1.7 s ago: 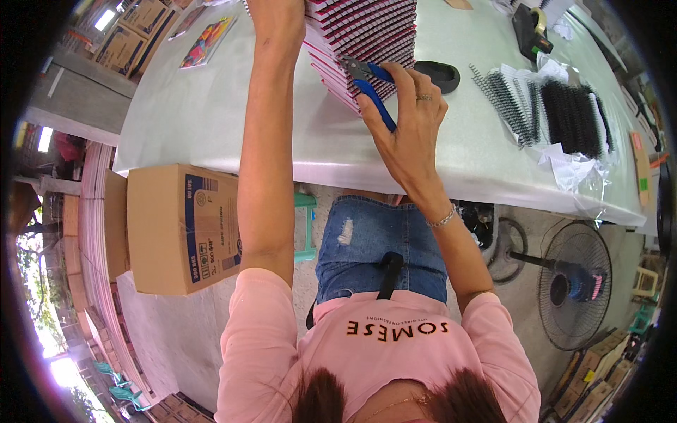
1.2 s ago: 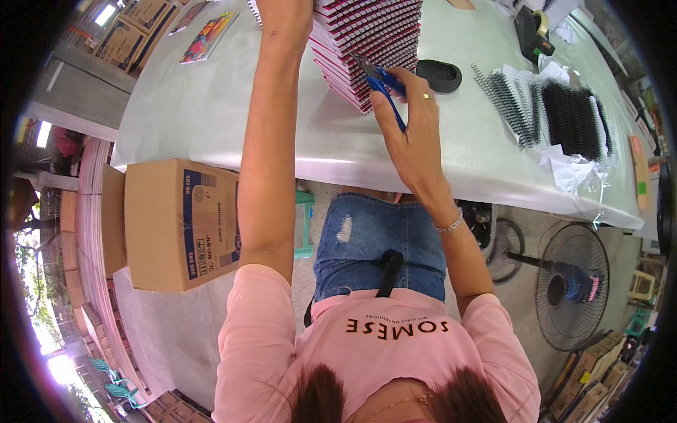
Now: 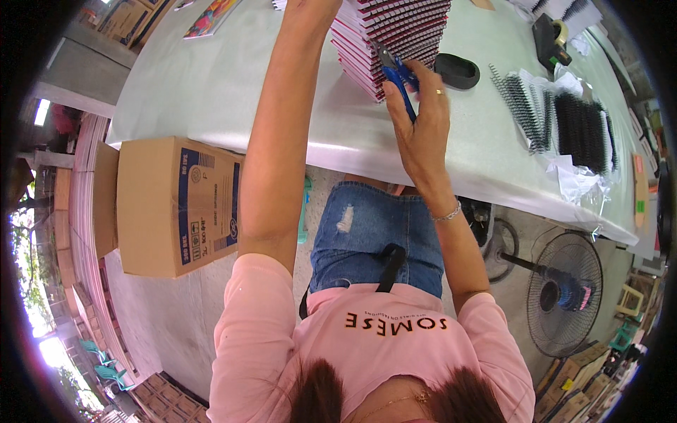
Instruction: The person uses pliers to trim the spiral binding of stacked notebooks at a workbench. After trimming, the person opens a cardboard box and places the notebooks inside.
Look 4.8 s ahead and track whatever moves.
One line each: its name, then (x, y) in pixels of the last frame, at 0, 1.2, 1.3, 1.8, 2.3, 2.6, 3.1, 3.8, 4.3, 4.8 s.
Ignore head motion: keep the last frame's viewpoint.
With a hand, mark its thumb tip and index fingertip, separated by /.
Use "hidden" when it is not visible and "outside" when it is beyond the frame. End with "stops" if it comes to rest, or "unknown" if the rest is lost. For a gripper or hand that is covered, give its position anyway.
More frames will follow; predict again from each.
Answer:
blue-handled cutting pliers: (396, 74) (410, 80) (410, 79) (406, 79) (383, 82) (388, 82) (388, 86) (385, 86) (394, 90) (401, 88)
stack of pink spiral notebooks: (389, 37) (391, 41) (389, 41) (390, 44) (376, 43) (382, 47) (381, 49) (384, 53) (385, 57) (392, 58)
right hand: (382, 86)/(403, 66) (396, 96)/(421, 71) (395, 97)/(422, 70) (389, 97)/(420, 71) (370, 99)/(395, 75) (388, 94)/(385, 86) (374, 103)/(404, 78) (371, 103)/(399, 76) (391, 96)/(387, 91) (386, 100)/(403, 83)

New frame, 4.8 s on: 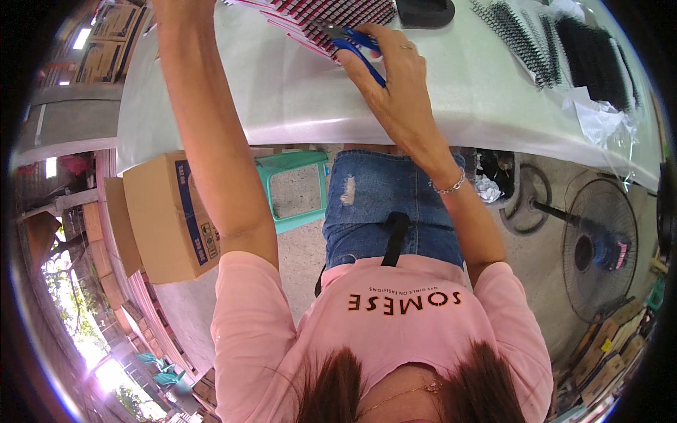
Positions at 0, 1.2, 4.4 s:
blue-handled cutting pliers: (353, 44) (343, 56) (352, 64)
right hand: (337, 62)/(357, 38) (333, 77)/(354, 39) (345, 81)/(362, 50)

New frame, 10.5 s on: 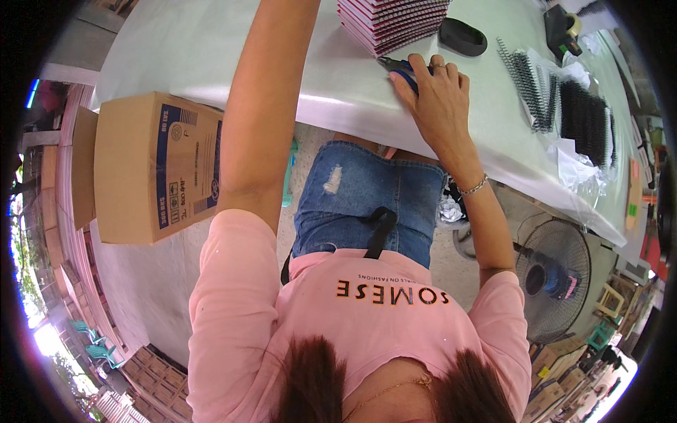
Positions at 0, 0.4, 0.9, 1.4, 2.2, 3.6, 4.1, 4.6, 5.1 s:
blue-handled cutting pliers: (402, 70) (414, 76) (470, 77) (518, 84) (518, 84) (506, 81) (552, 40) hidden hidden
stack of pink spiral notebooks: hidden hidden (388, 4) (388, 4) outside outside outside outside outside
black oval stapler: (462, 37) (462, 37) (462, 37) (520, 40) (508, 33) (508, 33) (508, 33) hidden hidden
right hand: (394, 76)/(413, 59) (393, 56)/(409, 67) (482, 56)/(500, 41) (460, 9)/outside outside (490, 95)/(515, 74) (539, 51)/(547, 38) unknown

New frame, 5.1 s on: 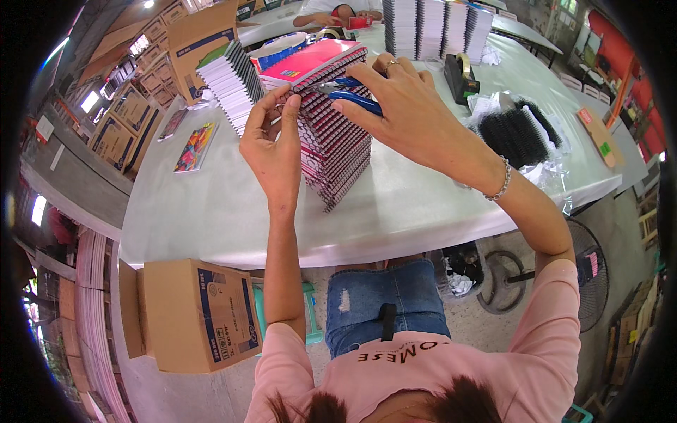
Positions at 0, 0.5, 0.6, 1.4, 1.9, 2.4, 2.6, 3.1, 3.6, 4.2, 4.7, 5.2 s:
blue-handled cutting pliers: (345, 92) (337, 92) (337, 92) (340, 99) (348, 101) (336, 108) (347, 109) (341, 113) (353, 113) (350, 119) (345, 125) (356, 130)
stack of pink spiral notebooks: (326, 125) (325, 125) (325, 125) (327, 122) (328, 121) (329, 124) (330, 123) (329, 122) (329, 118) (328, 118) (328, 114) (330, 111)
bunch of black spiral wire offcuts: hidden hidden hidden hidden hidden (287, 122) (282, 123) (291, 130) (289, 132) (293, 137) (291, 138) (313, 142)
left hand: (295, 99)/(288, 88) (296, 99)/(287, 88) (296, 99)/(289, 88) (280, 101)/(289, 95) (279, 104)/(286, 102) (295, 108)/(293, 105) (288, 110)/(289, 107) (299, 115)/(296, 112) (291, 119)/(289, 113) (298, 122)/(300, 122) (292, 125)/(299, 126) (299, 131)/(300, 125)
right hand: (343, 107)/(353, 70) (329, 107)/(345, 77) (327, 107)/(347, 80) (332, 115)/(352, 83) (340, 117)/(362, 95) (332, 123)/(353, 99) (339, 124)/(361, 106) (336, 127)/(350, 97) (347, 130)/(364, 101) (346, 133)/(363, 113) (340, 141)/(354, 112) (351, 143)/(364, 116)

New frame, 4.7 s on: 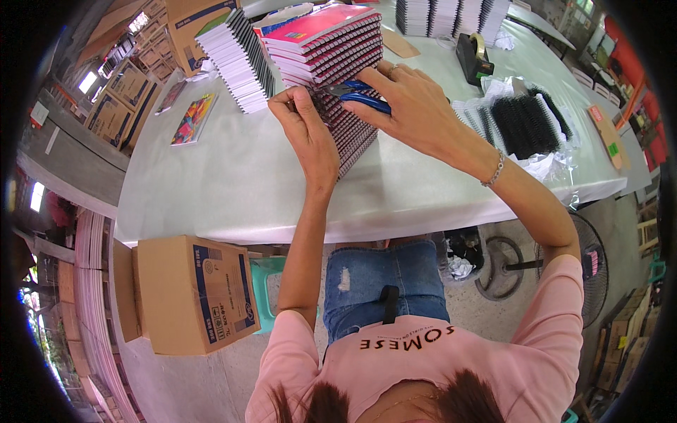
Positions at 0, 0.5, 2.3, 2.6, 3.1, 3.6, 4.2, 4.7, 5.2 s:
blue-handled cutting pliers: (354, 93) (366, 99) (357, 107) (368, 110) (361, 114) (360, 119) (365, 120) (363, 120) (360, 122)
bunch of black spiral wire offcuts: (293, 107) (318, 111) (309, 123) (317, 123) (307, 128) (310, 134) (309, 139) stops
left hand: (295, 92)/(302, 94) (303, 99)/(303, 94) (316, 110)/(313, 105) (297, 114)/(300, 108) (317, 114)/(312, 109) (319, 120)/(312, 116) (318, 126)/(309, 120) (322, 127)/(315, 122) (322, 127)/(314, 122)
right hand: (348, 111)/(363, 82) (360, 114)/(374, 86) (352, 122)/(370, 101) (358, 126)/(377, 102) (353, 128)/(369, 106) (355, 134)/(370, 107) (360, 137)/(373, 107) (359, 138)/(371, 105) (356, 137)/(368, 111)

